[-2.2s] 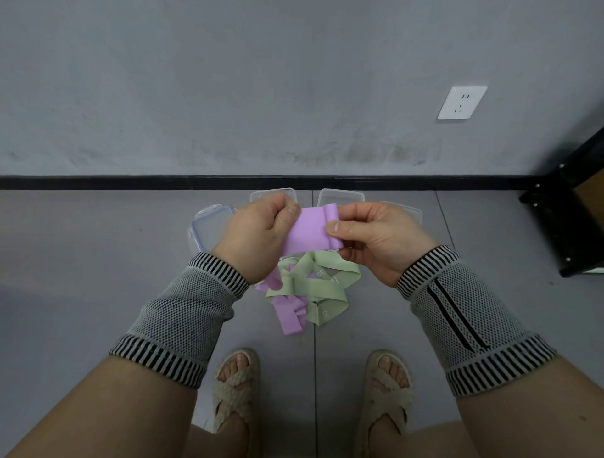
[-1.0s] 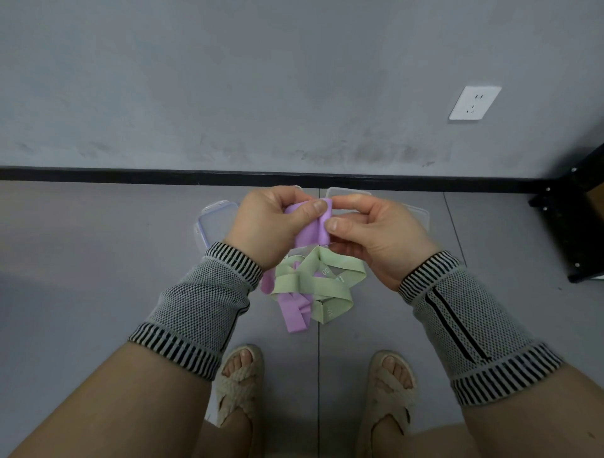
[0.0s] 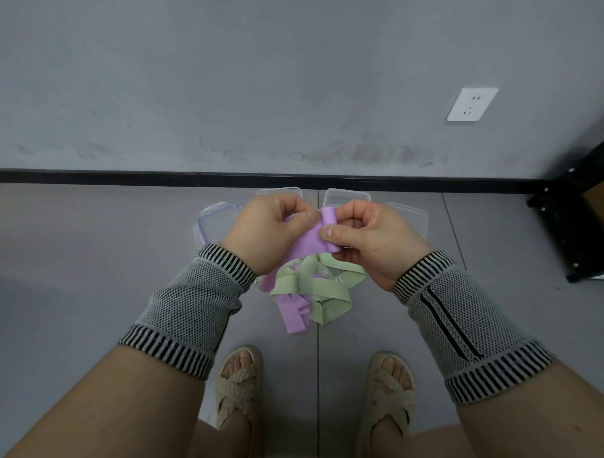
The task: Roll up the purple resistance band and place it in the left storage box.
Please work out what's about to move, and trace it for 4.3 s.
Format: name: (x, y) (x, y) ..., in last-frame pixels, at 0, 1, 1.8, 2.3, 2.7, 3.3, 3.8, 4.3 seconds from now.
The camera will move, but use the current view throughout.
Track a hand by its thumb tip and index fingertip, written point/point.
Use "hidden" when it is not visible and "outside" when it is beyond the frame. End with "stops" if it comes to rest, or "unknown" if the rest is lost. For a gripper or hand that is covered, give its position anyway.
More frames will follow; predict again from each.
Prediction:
purple resistance band: (314, 238) (317, 240) (308, 237) (311, 242) (316, 234) (308, 204) (307, 201) (303, 198)
left hand: (315, 210)/(314, 224) (309, 218)/(305, 227) (314, 208)/(315, 223) (307, 224)/(298, 239) (304, 230)/(287, 239) (263, 185)/(264, 196) (252, 174)/(253, 189) (245, 177)/(245, 186)
right hand: (318, 234)/(325, 224) (328, 239)/(320, 224) (305, 262)/(305, 198) (317, 265)/(314, 208) (335, 256)/(332, 200) (338, 231)/(347, 183) stops

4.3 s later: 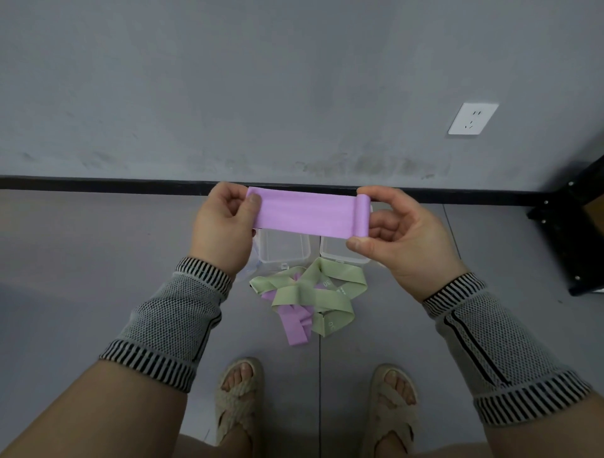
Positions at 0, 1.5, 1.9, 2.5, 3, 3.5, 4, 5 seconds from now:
purple resistance band: (311, 213) (320, 236) (316, 249) (318, 239) (319, 251) stops
left hand: (253, 191)/(253, 200) (333, 240)/(320, 243) (326, 237)/(321, 244) (330, 239)/(318, 242) (323, 237)/(316, 245) (323, 234)/(318, 238) (325, 229)/(321, 236) (337, 224)/(323, 234)
right hand: (345, 245)/(356, 194) (318, 270)/(318, 224) (326, 256)/(318, 216) (317, 261)/(315, 225) (333, 250)/(325, 218) (327, 251)/(327, 220) (329, 245)/(323, 210) (325, 248)/(329, 221)

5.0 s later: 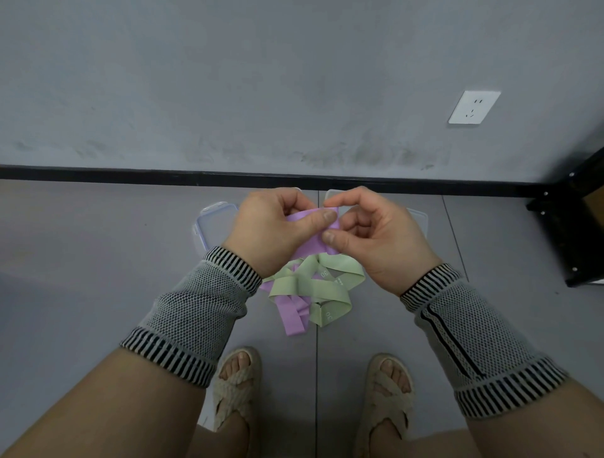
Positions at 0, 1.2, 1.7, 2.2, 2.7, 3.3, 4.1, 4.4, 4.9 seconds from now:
purple resistance band: (315, 236) (312, 234) (312, 234) (310, 236) (312, 242) (318, 231) (316, 224) (314, 225) (311, 232)
left hand: (333, 211)/(318, 221) (309, 213)/(304, 221) (316, 212)/(311, 221) (318, 216)/(310, 222) (325, 226)/(312, 227) (315, 226)/(309, 217) (323, 223)/(321, 222) (334, 218)/(321, 224) (322, 217)/(320, 220)
right hand: (320, 236)/(324, 208) (330, 233)/(324, 203) (316, 234)/(324, 210) (308, 262)/(310, 198) (312, 266)/(306, 210) (333, 237)/(326, 200) (313, 241)/(327, 207) (306, 242)/(321, 205) (309, 256)/(317, 206)

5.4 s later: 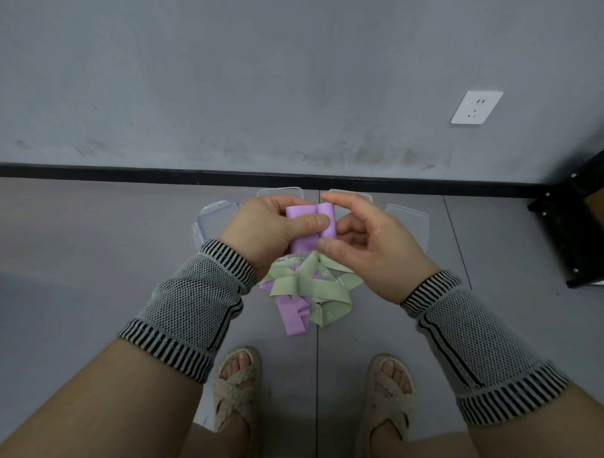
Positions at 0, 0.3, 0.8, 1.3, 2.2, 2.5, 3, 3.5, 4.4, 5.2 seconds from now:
purple resistance band: (313, 225) (324, 220) (325, 218) (325, 218) (331, 221) (332, 223) (326, 218) (333, 214) stops
left hand: (328, 223)/(324, 219) (324, 224)/(325, 215) (322, 220)/(323, 213) (334, 217)/(331, 215) (322, 216)/(324, 218) (326, 214)/(328, 220) (324, 205)/(324, 212) (321, 206)/(322, 197) (316, 211)/(314, 206) (321, 222)/(326, 206)
right hand: (316, 244)/(318, 198) (333, 231)/(330, 196) (327, 230)/(332, 199) (316, 236)/(329, 202) (332, 227)/(336, 204) (324, 230)/(333, 207) (327, 221)/(333, 192) (341, 212)/(335, 204) (340, 223)/(345, 201) (342, 226)/(344, 207)

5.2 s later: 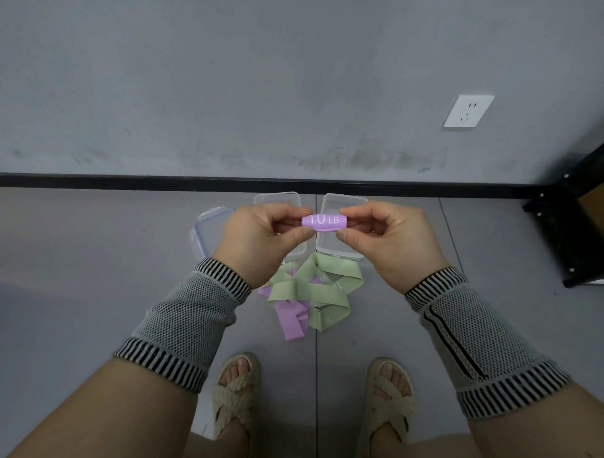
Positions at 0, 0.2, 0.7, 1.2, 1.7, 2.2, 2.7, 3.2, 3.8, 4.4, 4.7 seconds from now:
purple resistance band: (325, 222) (325, 225) (300, 200) (278, 206) (268, 206) stops
left hand: (315, 228)/(319, 212) (315, 232)/(318, 215) (260, 201)/(259, 176) (259, 219)/(257, 202) (259, 220)/(254, 203) (259, 221)/(254, 204) (259, 221)/(255, 204) (259, 221)/(255, 204) (259, 221)/(255, 204) (260, 220)/(254, 204) (274, 230)/(268, 217)
right hand: (336, 232)/(337, 213) (336, 233)/(338, 219) (310, 207)/(311, 199) (284, 207)/(285, 203) (273, 206)/(275, 204) (274, 210)/(275, 207) (275, 209)/(276, 207) (274, 209)/(276, 208) (272, 210)/(276, 206) (273, 208)/(278, 201) (279, 213)/(281, 206)

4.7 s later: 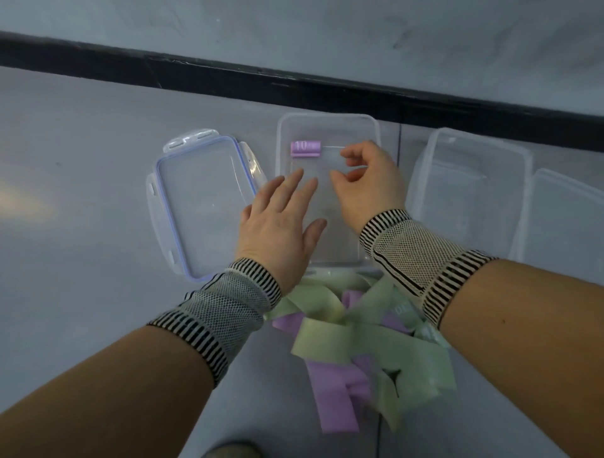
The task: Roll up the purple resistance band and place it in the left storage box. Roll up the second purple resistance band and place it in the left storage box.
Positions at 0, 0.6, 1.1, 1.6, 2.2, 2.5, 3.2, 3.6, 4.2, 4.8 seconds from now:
purple resistance band: (288, 323) (288, 323) (288, 323) (288, 323) (288, 323) (288, 323) (384, 294) (394, 335) (384, 299) (370, 302)
purple resistance band: (338, 392) (338, 392) (338, 392) (338, 392) (438, 428) outside stops
light green resistance band: (392, 348) (392, 348) (412, 329) (407, 346) (460, 362) (447, 375) (522, 398) stops
left hand: (323, 217)/(310, 176) (328, 398)/(328, 349) (333, 392)/(349, 351) (326, 382)/(325, 336) (354, 381)/(358, 349) (375, 388)/(387, 344) (377, 343)/(402, 342) (408, 383)/(422, 366) (338, 321)/(351, 335) (290, 316)/(306, 337)
right hand: (335, 168)/(340, 149) (424, 382)/(424, 371) (361, 370)/(370, 317) (430, 364)/(435, 340) (496, 388)/(508, 346) (457, 380)/(462, 333) (426, 367)/(449, 311) (414, 356)/(425, 369) (456, 334)/(472, 355) (459, 363)/(461, 355)

